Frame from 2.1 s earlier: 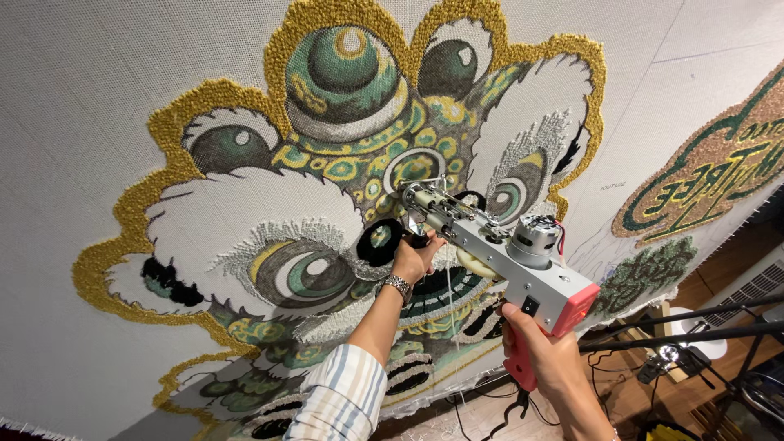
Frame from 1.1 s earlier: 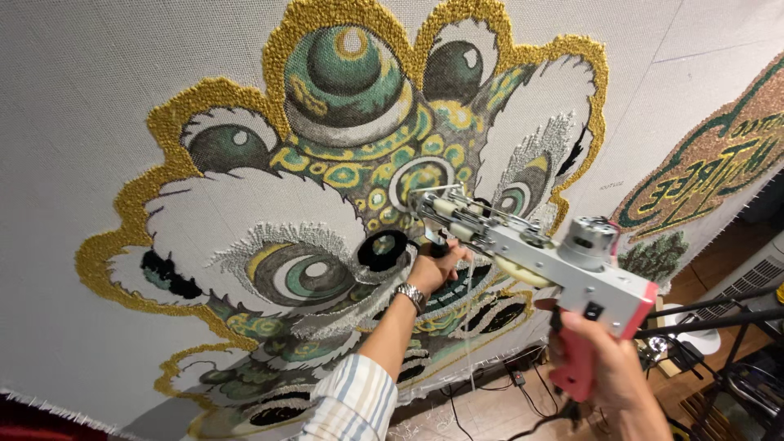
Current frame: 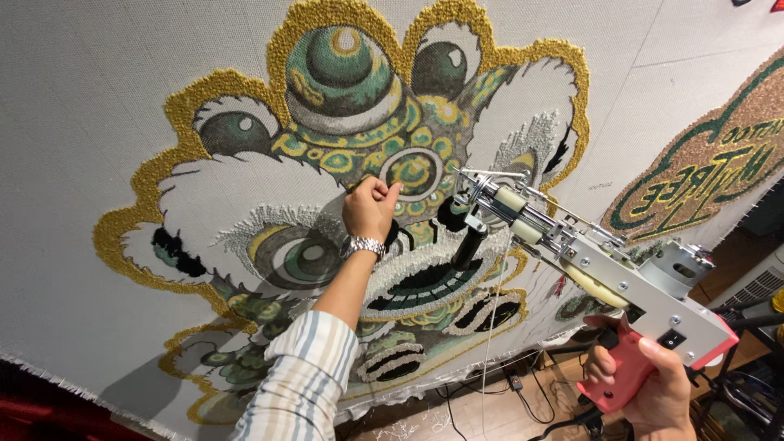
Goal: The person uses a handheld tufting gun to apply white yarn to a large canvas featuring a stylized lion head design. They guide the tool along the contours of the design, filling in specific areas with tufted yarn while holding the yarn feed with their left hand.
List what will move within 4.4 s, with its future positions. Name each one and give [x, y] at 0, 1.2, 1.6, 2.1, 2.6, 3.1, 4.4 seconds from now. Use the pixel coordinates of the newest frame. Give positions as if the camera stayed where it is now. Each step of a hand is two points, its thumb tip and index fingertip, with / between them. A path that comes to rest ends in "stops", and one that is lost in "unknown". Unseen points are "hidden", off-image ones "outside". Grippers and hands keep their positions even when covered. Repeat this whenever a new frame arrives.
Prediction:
pink and silver tufting gun: [603, 269] [578, 293] [575, 291] [575, 294] [572, 291] [567, 290] [561, 304]
white yarn strand: [492, 318] [492, 318] [492, 318] [492, 318] [492, 318] [470, 342] [448, 364]
left hand: [399, 186]/[386, 196] [393, 198]/[388, 193] [400, 197]/[397, 198] [398, 201]/[396, 207] [419, 237]/[418, 239] [479, 279]/[472, 261] [465, 295]/[466, 292]
right hand: [650, 347]/[590, 320] [615, 359]/[581, 342] [608, 359]/[587, 348] [609, 358]/[584, 346] [605, 356]/[586, 350] [607, 356]/[573, 342] [603, 353]/[582, 353]

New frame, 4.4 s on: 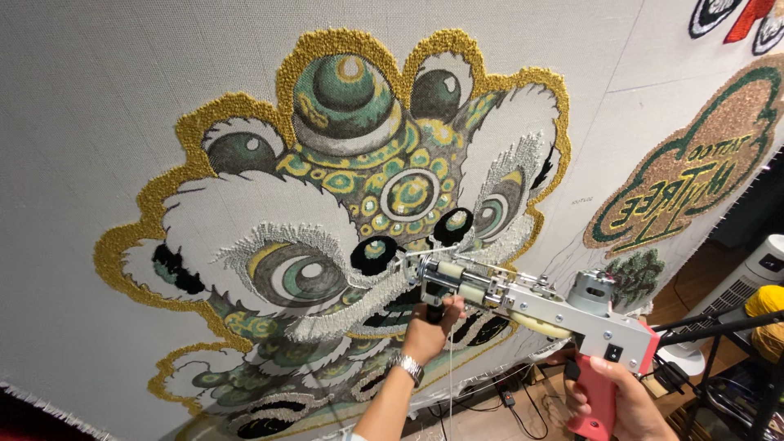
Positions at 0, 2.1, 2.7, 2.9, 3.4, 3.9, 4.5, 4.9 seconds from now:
pink and silver tufting gun: [554, 314] [390, 303] [410, 281] [450, 264] [538, 249] [541, 255] [535, 245] [529, 238]
white yarn strand: [451, 367] [550, 76] [408, 332] [411, 350] [424, 330] [420, 342] [415, 327] [411, 319]
left hand: [460, 306]/[462, 304] [346, 335]/[356, 335] [351, 315]/[363, 321] [374, 295]/[384, 292] [439, 258]/[443, 259] [442, 263]/[442, 266] [442, 237]/[437, 244] [436, 233]/[430, 245]
right hand: [596, 360]/[575, 362] outside/[528, 5] [566, 290]/[568, 274] [556, 309]/[520, 288] [582, 292]/[551, 308] [593, 298]/[560, 301] [555, 296]/[546, 292] [543, 288]/[533, 289]

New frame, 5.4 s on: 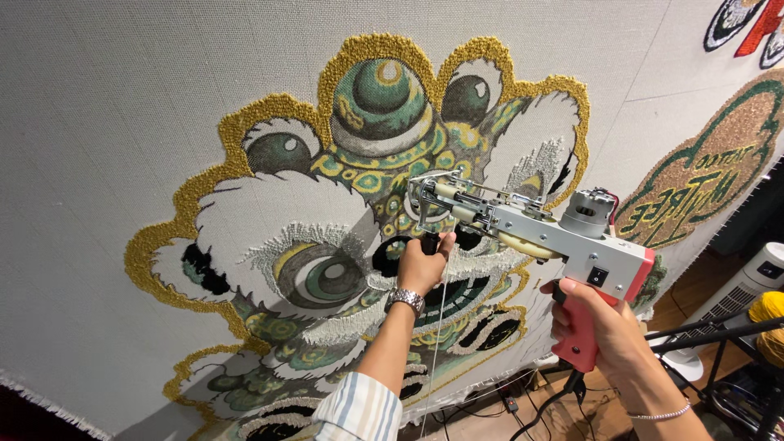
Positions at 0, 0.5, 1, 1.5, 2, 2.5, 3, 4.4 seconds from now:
pink and silver tufting gun: [546, 236] [529, 231] [517, 226] [516, 225] [536, 227] [576, 240] [566, 240] [516, 221]
white yarn strand: [439, 325] [431, 315] [429, 305] [427, 303] [432, 310] [440, 334] [452, 325] [431, 309]
left hand: [455, 234]/[449, 245] [441, 222]/[426, 240] [434, 217]/[426, 238] [433, 214]/[424, 231] [453, 222]/[450, 216] [468, 239]/[473, 240] [463, 240]/[469, 245] [445, 218]/[445, 219]
right hand: [566, 285]/[549, 293] [536, 274]/[527, 282] [520, 272]/[511, 281] [517, 270]/[511, 282] [545, 275]/[531, 278] [603, 291]/[593, 294] [594, 290]/[570, 295] [527, 267]/[520, 275]

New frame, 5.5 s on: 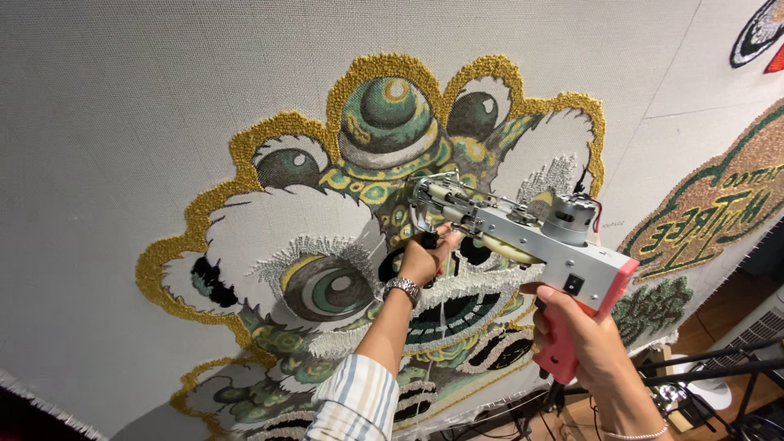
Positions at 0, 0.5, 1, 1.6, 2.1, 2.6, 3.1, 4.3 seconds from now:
pink and silver tufting gun: [537, 243] [590, 260] [607, 270] [621, 281] [612, 284] [615, 289] [617, 286] [601, 253]
white yarn strand: [441, 325] [465, 346] [477, 350] [496, 341] [492, 349] [484, 352] [483, 351] [474, 335]
left hand: [458, 237]/[452, 230] [483, 254]/[483, 258] [490, 259]/[482, 256] [409, 189]/[404, 200] [504, 278]/[499, 257] [502, 276]/[502, 279] [499, 278]/[499, 279] [494, 249]/[489, 252]
right hand: [546, 293]/[531, 295] [619, 315]/[591, 312] [638, 331]/[614, 327] [650, 347]/[616, 346] [640, 346]/[628, 355] [641, 346]/[624, 354] [642, 345]/[630, 356] [623, 308]/[600, 315]

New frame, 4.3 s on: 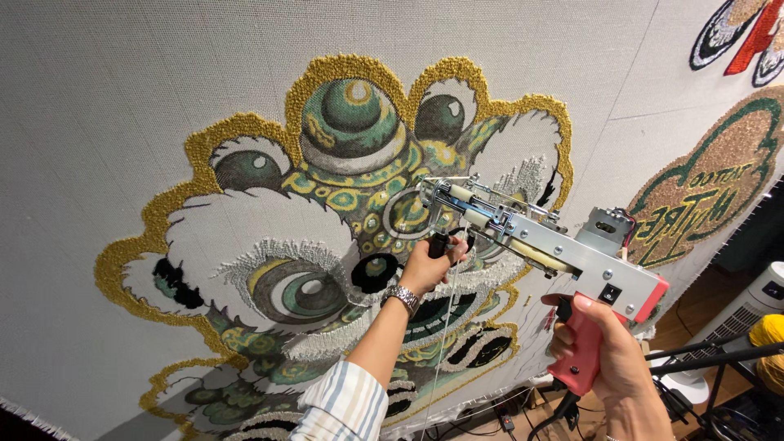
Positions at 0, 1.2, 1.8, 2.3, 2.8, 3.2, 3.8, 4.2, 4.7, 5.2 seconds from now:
pink and silver tufting gun: [564, 249] [500, 230] [510, 232] [562, 238] [597, 249] [583, 245] [565, 238] [561, 237] [520, 224] [521, 227]
white yarn strand: [445, 331] [423, 308] [427, 309] [444, 323] [455, 329] [453, 329] [441, 327] [439, 325] [426, 309] [425, 313]
left hand: [464, 245]/[460, 249] [446, 216]/[441, 219] [448, 214]/[442, 214] [469, 235]/[474, 233] [489, 243]/[487, 248] [481, 248]/[479, 253] [466, 254]/[463, 258] [470, 248]/[462, 252] [448, 225]/[440, 232] [446, 220]/[434, 226]
right hand: [581, 301]/[562, 308] [502, 277]/[508, 293] [511, 278]/[512, 287] [577, 293]/[556, 286] [617, 306]/[590, 300] [607, 297]/[584, 302] [587, 289]/[554, 292] [576, 287]/[550, 292] [515, 272]/[507, 278] [514, 274]/[510, 284]

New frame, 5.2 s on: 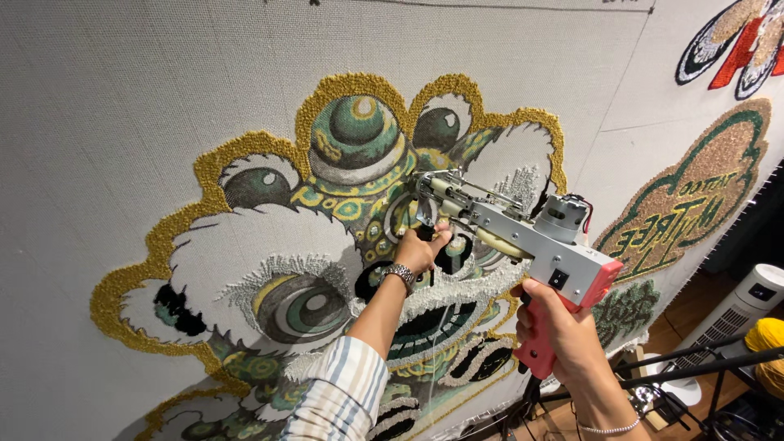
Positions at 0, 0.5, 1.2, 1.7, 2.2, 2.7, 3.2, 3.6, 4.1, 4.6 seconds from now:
pink and silver tufting gun: [527, 239] [537, 245] [595, 263] [580, 260] [572, 257] [560, 243] [523, 233] [524, 237] [534, 241] [602, 261]
white yarn strand: [435, 328] [454, 322] [463, 348] [464, 346] [456, 342] [452, 327] [436, 319] [426, 327] [418, 331] [467, 344]
left hand: [450, 235]/[438, 241] [460, 244]/[453, 232] [489, 264]/[483, 266] [483, 268]/[478, 272] [477, 270]/[470, 278] [471, 253]/[467, 258] [453, 233]/[443, 240] [451, 229]/[441, 242] [459, 235]/[452, 232] [496, 254]/[498, 257]
right hand: [529, 284]/[524, 294] [546, 291]/[533, 295] [622, 315]/[594, 321] [609, 313]/[582, 320] [600, 307]/[577, 314] [579, 291]/[553, 297] [531, 279]/[525, 288] [530, 281]/[525, 287] [540, 287]/[533, 294] [633, 316]/[606, 318]

